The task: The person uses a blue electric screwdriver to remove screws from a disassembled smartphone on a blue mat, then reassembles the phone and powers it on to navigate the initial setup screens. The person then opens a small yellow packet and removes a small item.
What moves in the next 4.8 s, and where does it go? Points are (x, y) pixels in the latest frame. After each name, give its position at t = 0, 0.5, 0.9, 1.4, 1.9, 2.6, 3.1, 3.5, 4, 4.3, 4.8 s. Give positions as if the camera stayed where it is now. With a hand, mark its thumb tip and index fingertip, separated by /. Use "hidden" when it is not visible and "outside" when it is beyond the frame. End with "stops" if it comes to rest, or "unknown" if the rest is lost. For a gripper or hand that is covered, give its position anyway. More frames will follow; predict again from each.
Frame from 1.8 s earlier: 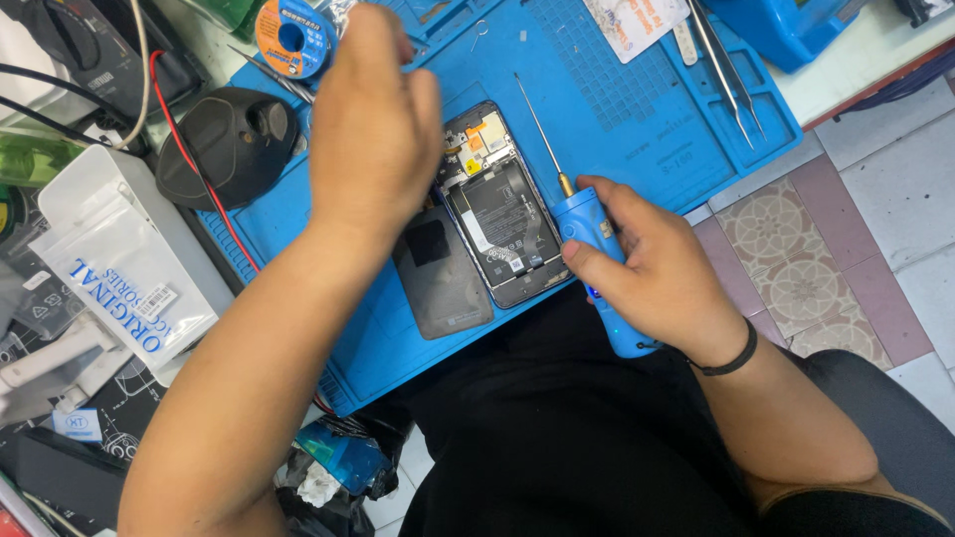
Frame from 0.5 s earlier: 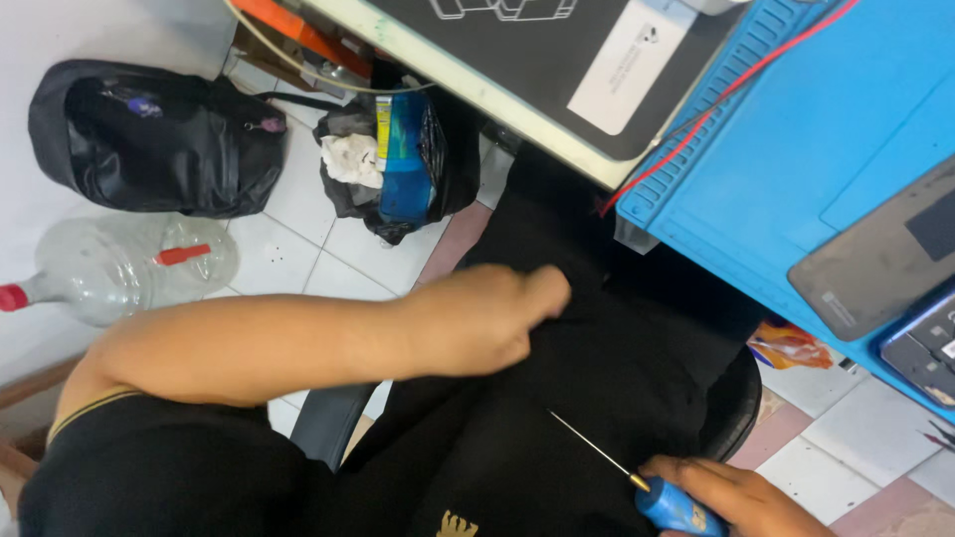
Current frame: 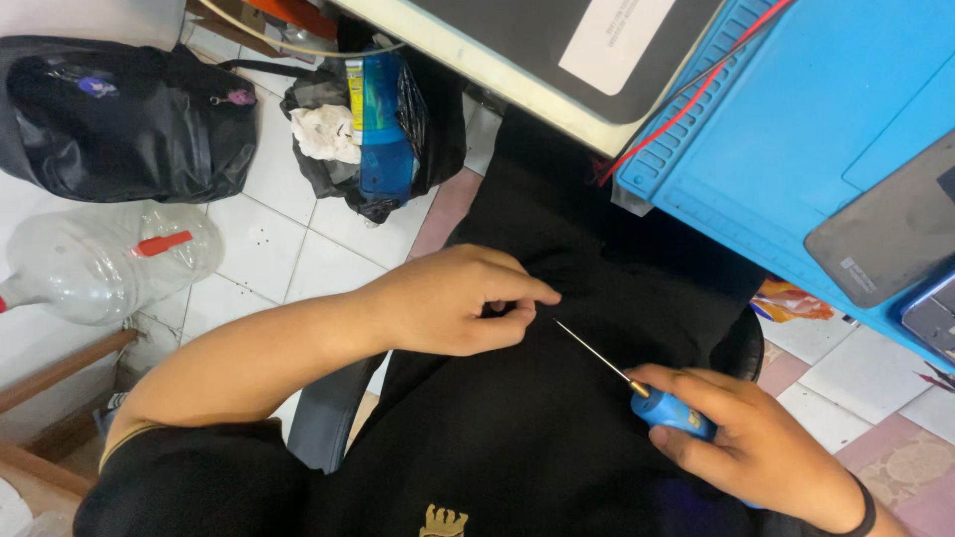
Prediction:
blue electric screwdriver: (679, 418) (667, 425) (663, 421) (684, 431) (726, 434) outside outside stops
left hand: (524, 325)/(552, 305) (532, 358)/(518, 353) (535, 364)/(521, 358) (472, 272)/(454, 273) (320, 148)/(300, 146) (457, 307)/(472, 263) (797, 333)/(859, 265) (775, 344)/(826, 284) (788, 345)/(847, 289) (793, 345)/(852, 288) (795, 350)/(850, 290)
right hand: (651, 439)/(628, 375) (636, 443)/(620, 397) (631, 443)/(612, 392) (656, 448)/(642, 406) (686, 453)/(673, 395) outside outside outside outside outside outside

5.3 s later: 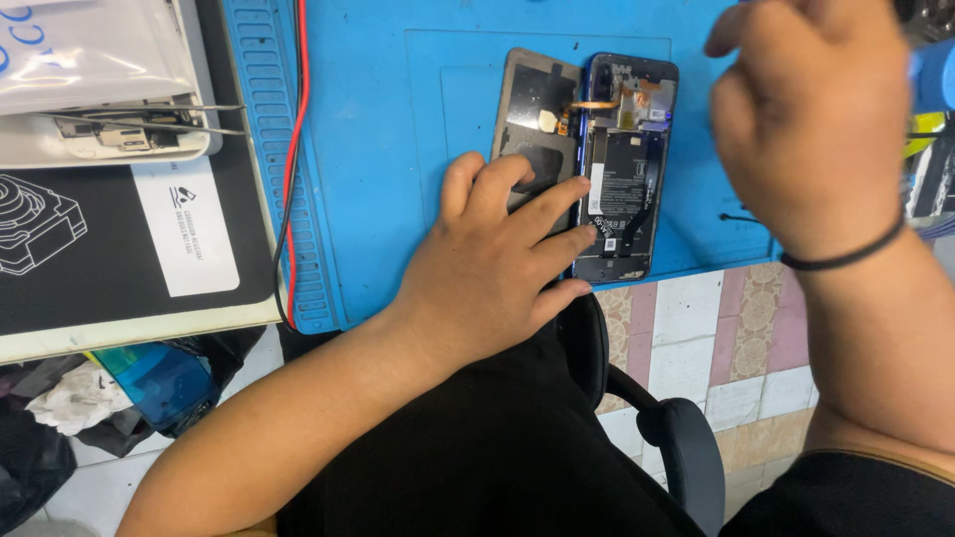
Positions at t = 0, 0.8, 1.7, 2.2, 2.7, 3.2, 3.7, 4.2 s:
blue electric screwdriver: (928, 78) (928, 78) (928, 78) (928, 78) (928, 78) (814, 247) (748, 344) (695, 335)
left hand: (583, 296)/(583, 236) (577, 245)/(551, 202) (531, 399)/(515, 351) (357, 436)/(355, 418) (111, 395)/(74, 401) (356, 438)/(332, 398) (536, 307)/(548, 231) (532, 296)/(533, 236)
right hand: (745, 74)/(723, 55) (628, 46)/(628, 30) (568, 372)/(554, 300) (393, 466)/(362, 384) (748, 269)/(755, 223) unknown

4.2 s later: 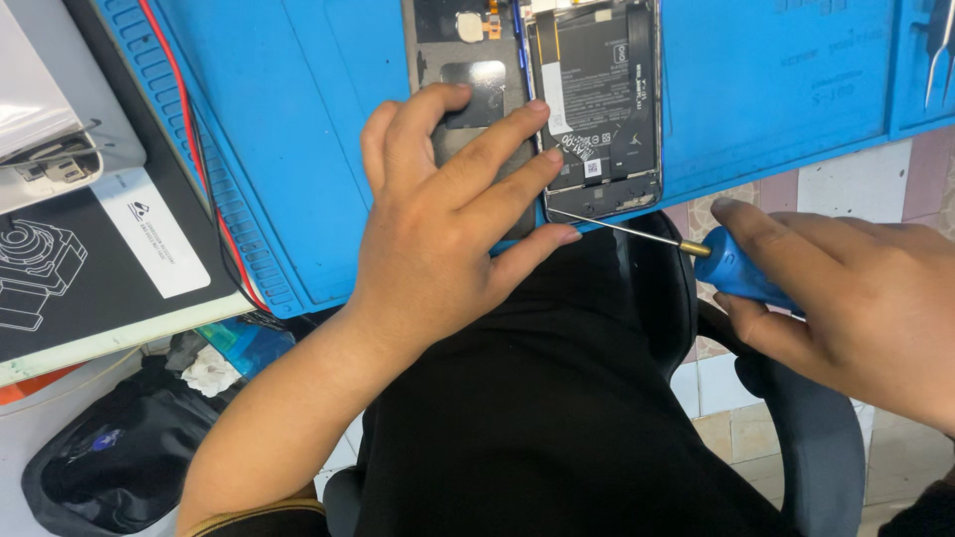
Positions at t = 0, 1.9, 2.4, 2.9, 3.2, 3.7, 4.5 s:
blue electric screwdriver: (746, 268) (910, 202) outside outside stops
smartphone: (594, 84) (594, 84) (594, 84) (594, 84) (594, 84) (601, 60) (616, 64)
phone back cover: (470, 84) (470, 84) (470, 84) (470, 84) (470, 84) (486, 85) (492, 79)
left hand: (559, 240)/(545, 170) outside/(600, 530) unknown
right hand: (741, 295)/(731, 206) (799, 224)/(843, 148) (855, 0)/outside (841, 90)/outside (590, 135)/(713, 44) (566, 131)/(672, 7) (645, 78)/(659, 42)

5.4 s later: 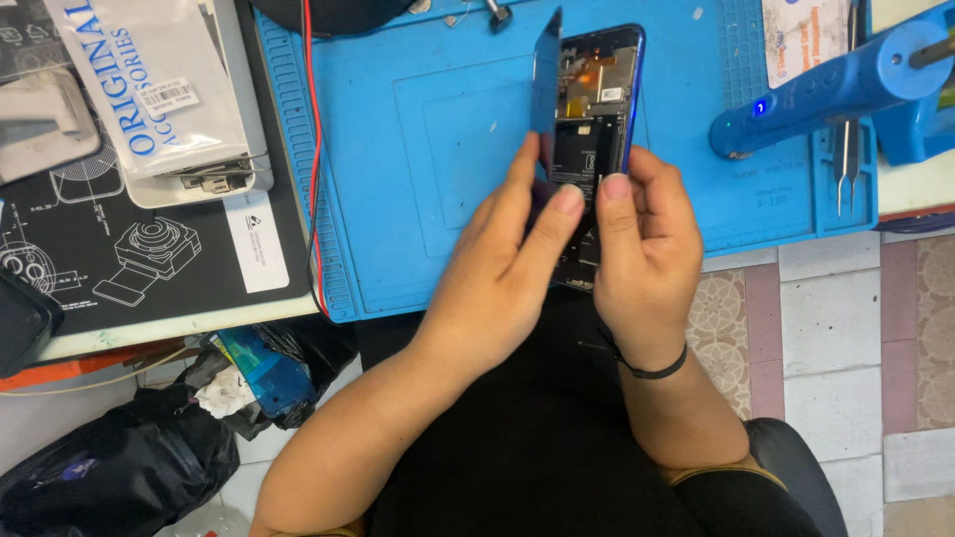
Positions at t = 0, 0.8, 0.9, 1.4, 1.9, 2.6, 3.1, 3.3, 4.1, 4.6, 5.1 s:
smartphone: (594, 157) (607, 148) (609, 147) (579, 172) (583, 187) (555, 276) (552, 295) (545, 307) (457, 279) (454, 277) (394, 245)
phone back cover: (545, 127) (613, 147) (614, 146) (584, 171) (590, 186) (553, 284) (555, 303) (551, 315) (458, 278) (453, 276) (392, 245)
left hand: (574, 204)/(536, 138) (644, 254)/(580, 150) (647, 252)/(581, 146) (537, 180)/(555, 150) (532, 223)/(553, 174) (496, 295)/(517, 264) (513, 318)/(520, 280) (522, 338)/(529, 291) (400, 261)/(433, 240) (450, 277)/(444, 237) (391, 246)/(391, 237)
right hand: (611, 185)/(609, 151) (664, 179)/(644, 143) (666, 179)/(646, 144) (645, 195)/(621, 154) (620, 223)/(619, 187) (588, 270)/(607, 234) (590, 287)/(606, 238) (592, 287)/(605, 249) (478, 299)/(537, 318) (468, 264)/(524, 295) (433, 312)/(491, 323)

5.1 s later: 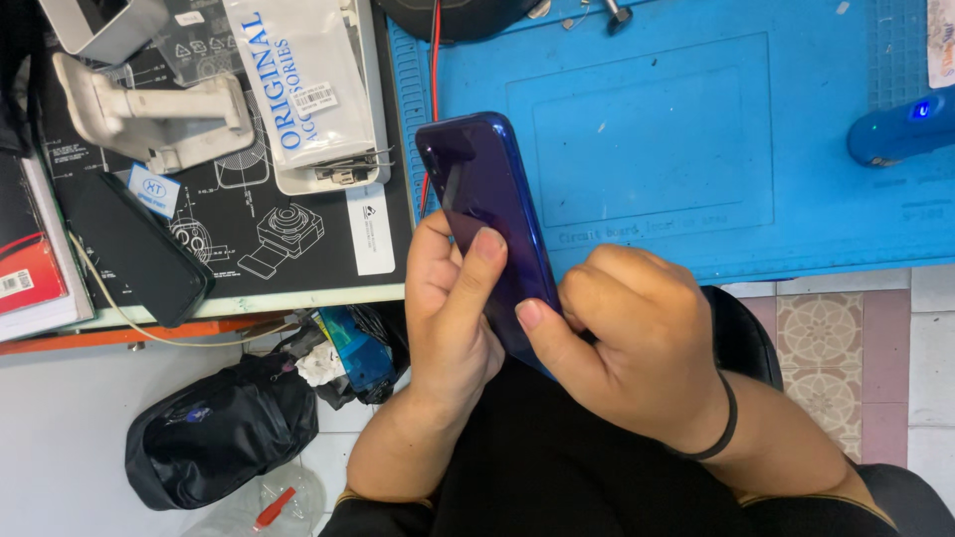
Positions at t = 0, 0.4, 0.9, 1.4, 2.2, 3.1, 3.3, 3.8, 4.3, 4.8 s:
smartphone: (492, 239) (457, 218) (438, 207) (459, 186) (552, 309) (584, 306) (583, 315) (499, 277) (510, 290) (463, 254)
phone back cover: (486, 239) (451, 221) (436, 210) (459, 186) (554, 317) (577, 315) (583, 325) (498, 280) (507, 290) (457, 257)
left hand: (484, 240)/(483, 231) (436, 223)/(448, 221) (403, 207)/(425, 193) (439, 232)/(419, 202) (326, 362)/(484, 296) (549, 324)/(544, 286) (552, 331)/(541, 297) (467, 261)/(486, 248) (482, 258)/(501, 244) (456, 242)/(454, 197)
right hand: (520, 306)/(577, 323) (509, 326)/(571, 335) (522, 303)/(556, 296) (565, 297)/(591, 269) (638, 260)/(642, 212) (576, 319)/(611, 269) (552, 324)/(587, 267) (516, 326)/(560, 303) (521, 255)/(580, 293) (502, 321)/(561, 334)

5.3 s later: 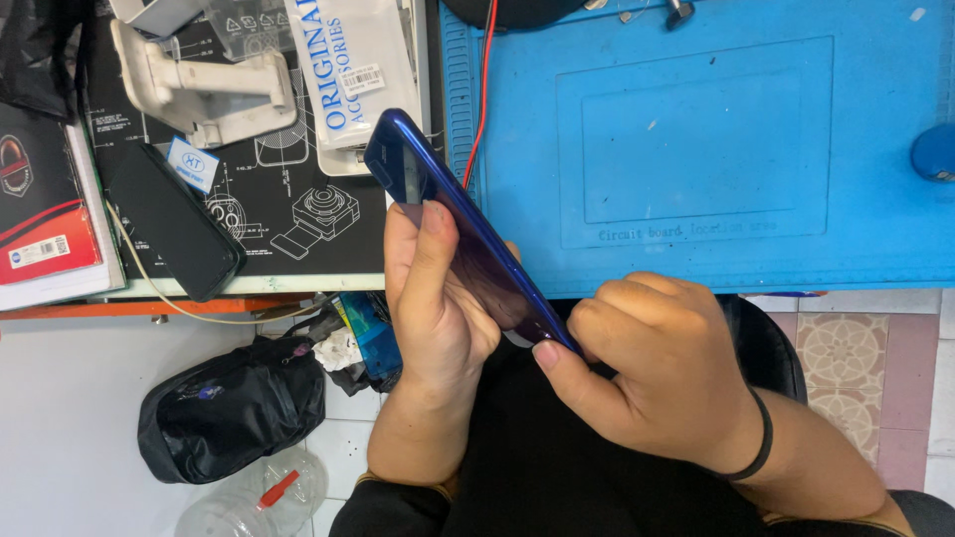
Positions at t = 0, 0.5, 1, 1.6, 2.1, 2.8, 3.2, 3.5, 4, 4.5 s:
smartphone: (470, 239) (429, 221) (438, 226) (548, 268) (684, 210) (661, 91) (650, 95) (655, 102) (642, 113) (646, 108)
phone back cover: (464, 245) (425, 232) (434, 234) hidden hidden hidden hidden hidden hidden hidden
left hand: (431, 211)/(450, 204) (356, 199)/(414, 204) (383, 216)/(400, 180) (479, 298)/(464, 231) (647, 321)/(652, 271) (572, 133)/(649, 117) (566, 127)/(644, 122) (569, 137)/(642, 133) (558, 149)/(631, 144) (561, 147)/(635, 140)
right hand: (542, 350)/(600, 358) (537, 332)/(575, 290) (567, 301)/(596, 270) (689, 255)/(724, 206) (737, 213)/(699, 167) (652, 202)/(731, 55) (675, 199)/(718, 70) (661, 209)/(717, 84) (637, 214)/(702, 80) (647, 212)/(710, 85)

